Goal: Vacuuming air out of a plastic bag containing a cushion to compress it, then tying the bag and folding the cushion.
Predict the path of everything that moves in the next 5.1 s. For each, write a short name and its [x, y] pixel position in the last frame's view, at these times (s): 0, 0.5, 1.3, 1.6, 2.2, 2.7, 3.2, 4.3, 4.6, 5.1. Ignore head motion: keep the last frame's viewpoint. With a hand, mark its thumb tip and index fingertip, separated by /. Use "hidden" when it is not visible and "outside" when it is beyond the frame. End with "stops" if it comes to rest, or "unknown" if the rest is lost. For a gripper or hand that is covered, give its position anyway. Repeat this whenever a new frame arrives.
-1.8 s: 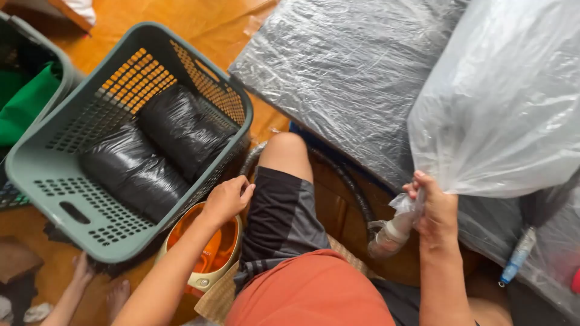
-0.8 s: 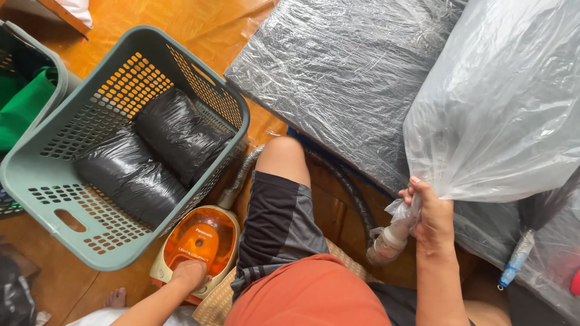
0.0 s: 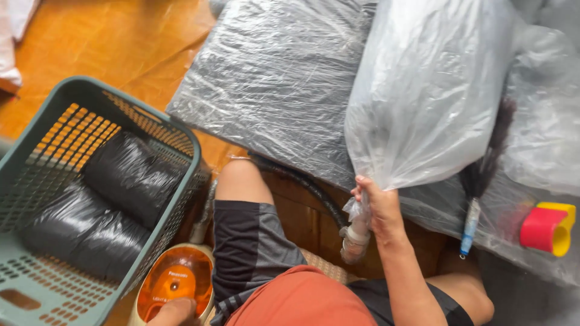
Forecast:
white cushion in clear plastic bag: [428, 91] [436, 94] [436, 98] [425, 99] [426, 100] [424, 102] [422, 103] [421, 106] stops
left hand: [193, 318]/[191, 313] [235, 167]/[231, 165] [382, 140]/[378, 112] [349, 120]/[339, 100] [338, 124]/[333, 113] stops
right hand: [358, 174]/[363, 181] [349, 204]/[352, 199] [341, 204]/[344, 204] [340, 204]/[341, 209] [339, 204]/[339, 203] [337, 204]/[339, 208] stops

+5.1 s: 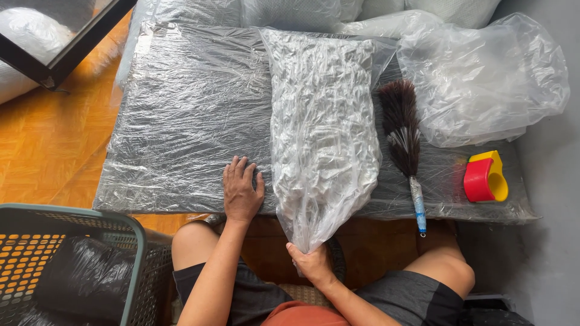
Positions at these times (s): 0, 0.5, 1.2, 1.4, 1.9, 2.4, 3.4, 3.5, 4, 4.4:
right hand: [291, 246]/[294, 252] [291, 245]/[295, 250] [291, 245]/[295, 246] [291, 245]/[296, 245] [292, 244]/[296, 246] [292, 244]/[297, 246] [292, 244]/[300, 234] [292, 244]/[298, 239] [292, 244]/[299, 234] [292, 244]/[298, 240]

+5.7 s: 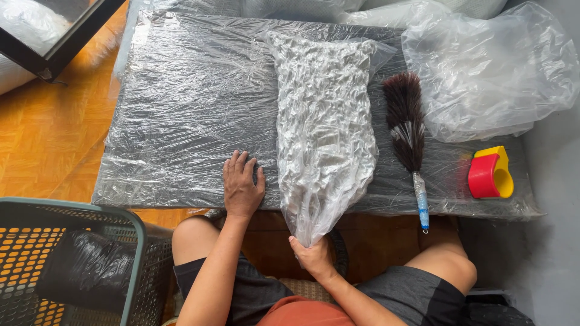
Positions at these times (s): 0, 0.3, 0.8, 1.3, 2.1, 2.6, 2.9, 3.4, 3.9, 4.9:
white cushion in clear plastic bag: [325, 127] [325, 127] [325, 127] [325, 126] [325, 126] [323, 126] [322, 128] [320, 129] [323, 132] [319, 116]
vacuum hose with grey nozzle: [315, 263] [316, 263] [316, 263] [316, 262] [316, 262] [314, 258] [313, 258] [311, 255] [298, 257] [305, 260]
left hand: [259, 169]/[253, 161] [259, 169]/[253, 161] [259, 170]/[254, 161] [259, 169]/[254, 161] [259, 169]/[254, 160] [258, 168]/[252, 160] [257, 169]/[251, 161] [278, 109]/[267, 102] [339, 40]/[321, 35] [358, 71]/[328, 14]
right hand: [294, 239]/[298, 238] [293, 239]/[298, 237] [294, 239]/[298, 237] [294, 239]/[299, 236] [294, 238]/[299, 236] [294, 238]/[295, 238] [291, 238]/[290, 231] [290, 239]/[292, 242] [281, 252]/[291, 232] [287, 248]/[289, 241]

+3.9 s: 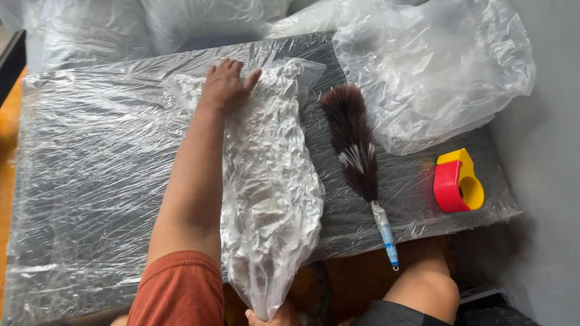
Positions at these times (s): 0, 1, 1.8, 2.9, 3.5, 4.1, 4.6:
white cushion in clear plastic bag: [267, 172] [252, 168] [265, 203] [265, 210] [274, 204] [265, 201] [260, 204]
vacuum hose with grey nozzle: [274, 315] [280, 323] [281, 320] outside outside outside outside
left hand: [258, 71]/[239, 65] [277, 117]/[228, 56] [297, 201]/[251, 164] [320, 205]/[279, 148] [314, 161]/[272, 138] [255, 126]/[237, 111] [226, 161]/[201, 134]
right hand: [253, 318]/[261, 287] [256, 316]/[257, 305] [257, 312]/[260, 312] [257, 320]/[260, 311] outside/[273, 312] [268, 325]/[272, 322] [262, 322]/[266, 300]

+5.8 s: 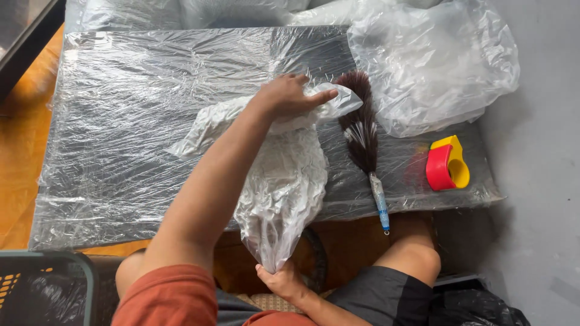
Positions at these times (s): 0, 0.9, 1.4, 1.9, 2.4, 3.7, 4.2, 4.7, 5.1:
white cushion in clear plastic bag: [281, 158] [279, 166] [277, 166] [277, 169] [283, 160] [285, 152] [285, 145] [285, 141] [291, 144]
vacuum hose with grey nozzle: [279, 279] [280, 279] [281, 282] [285, 282] [300, 288] [297, 279] [295, 271] [294, 270] [303, 289]
left hand: [333, 94]/[306, 86] [322, 146]/[309, 105] [310, 122]/[298, 96] [304, 160]/[278, 106] [299, 165]/[286, 107] [307, 143]/[283, 95] [309, 130]/[278, 82] [309, 123]/[278, 77] [277, 122]/[263, 103]
right hand: [261, 267]/[265, 266] [261, 269]/[266, 272] [262, 271]/[266, 271] [265, 272]/[267, 266] [265, 249]/[273, 259] [273, 250]/[276, 246] stops

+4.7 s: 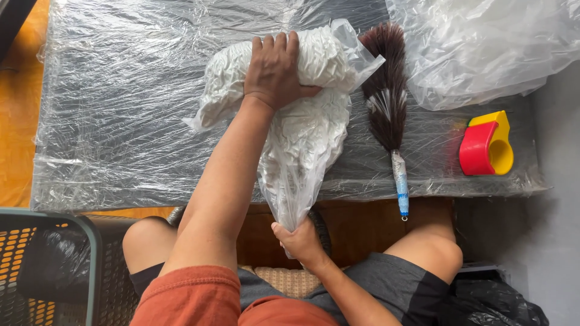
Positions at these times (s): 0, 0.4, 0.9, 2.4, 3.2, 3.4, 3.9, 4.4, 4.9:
white cushion in clear plastic bag: [295, 109] [301, 112] [280, 124] [277, 115] [275, 113] [274, 112] [271, 110] [272, 103] [274, 98]
vacuum hose with grey nozzle: [299, 249] [308, 269] [299, 281] [282, 254] [278, 257] [275, 256] [270, 261] [268, 258] [276, 263]
left hand: [322, 89]/[289, 32] [285, 85]/[269, 60] [143, 293]/[148, 293] [296, 261]/[270, 234] [294, 281]/[283, 271] [291, 286]/[281, 275] [289, 303]/[279, 289] [286, 312]/[277, 292] [290, 317]/[278, 293]
right hand: [278, 227]/[279, 221] [281, 227]/[282, 221] [270, 231]/[280, 234] [271, 180]/[267, 190] [270, 176]/[265, 177] [268, 179]/[263, 179] [266, 177]/[261, 181] [271, 170]/[272, 179] [287, 154]/[280, 171]

